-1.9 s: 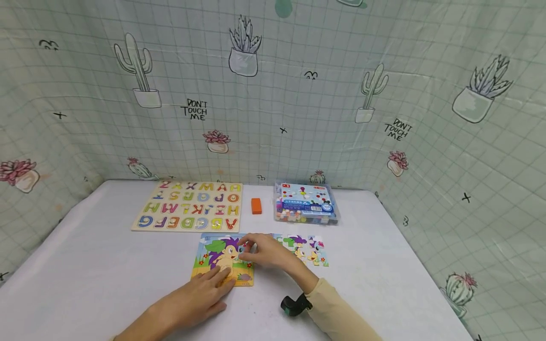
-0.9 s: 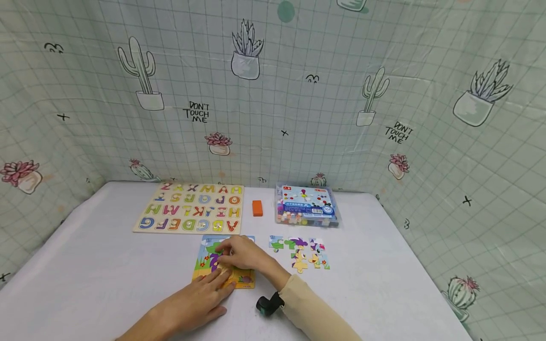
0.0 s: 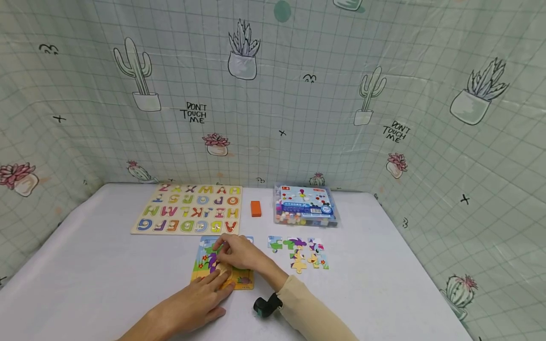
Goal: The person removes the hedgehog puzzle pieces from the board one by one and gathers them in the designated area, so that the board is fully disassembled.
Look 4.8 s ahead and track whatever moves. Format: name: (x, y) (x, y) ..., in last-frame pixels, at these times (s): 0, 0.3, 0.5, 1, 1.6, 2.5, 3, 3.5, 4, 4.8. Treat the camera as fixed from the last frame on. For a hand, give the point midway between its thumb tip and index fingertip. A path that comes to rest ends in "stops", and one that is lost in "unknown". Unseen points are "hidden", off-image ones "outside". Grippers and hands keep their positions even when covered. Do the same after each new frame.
puzzle piece with purple spikes and red flowers: (207, 262) (208, 261) (211, 260) (231, 257) (266, 259) (276, 262) hidden hidden hidden hidden
right hand: (219, 253) (220, 251) (223, 249) (241, 248) (275, 250) (283, 253) (260, 258) (243, 265) stops

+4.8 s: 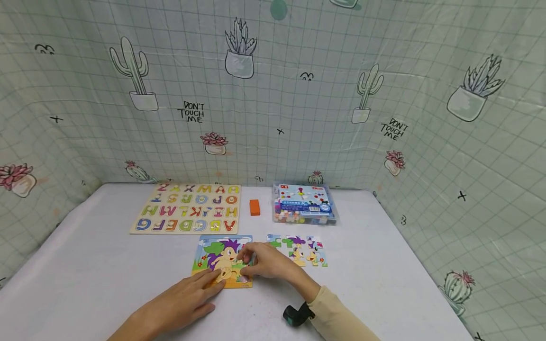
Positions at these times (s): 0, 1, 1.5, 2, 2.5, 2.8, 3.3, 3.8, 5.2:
corner puzzle piece with gray stones: (241, 278) (242, 275) (266, 271) (297, 270) (317, 275) (320, 276) stops
right hand: (242, 265) (247, 259) (271, 257) (301, 256) (319, 261) (323, 262) (324, 262) (310, 259) (229, 268)

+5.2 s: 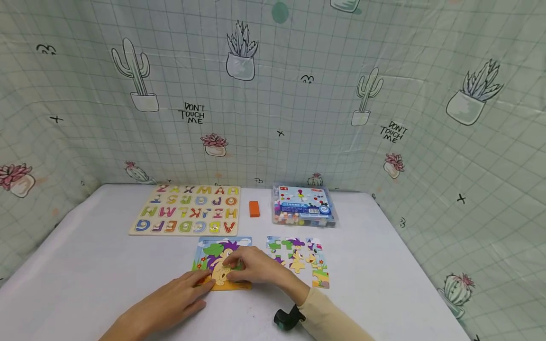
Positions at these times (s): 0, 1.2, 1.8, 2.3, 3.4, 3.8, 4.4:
puzzle piece with hedgehog belly and feet: (220, 277) (220, 277) (224, 275) (243, 270) (298, 279) stops
right hand: (229, 269) (223, 272) (227, 267) (247, 261) (299, 272) (301, 271) (279, 265)

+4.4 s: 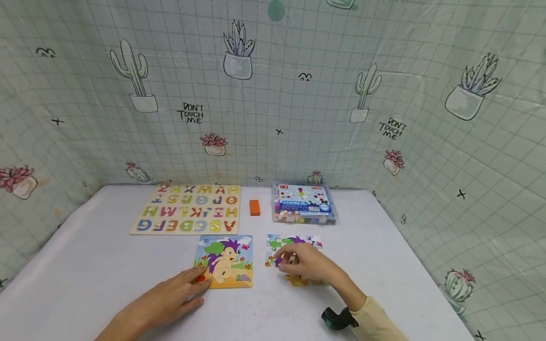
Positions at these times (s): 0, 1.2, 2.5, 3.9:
yellow corner puzzle piece with red patch: (200, 277) (200, 277) (201, 276) (266, 276)
left hand: (212, 293) (202, 297) stops
right hand: (279, 263) (211, 269) (209, 266) (270, 263)

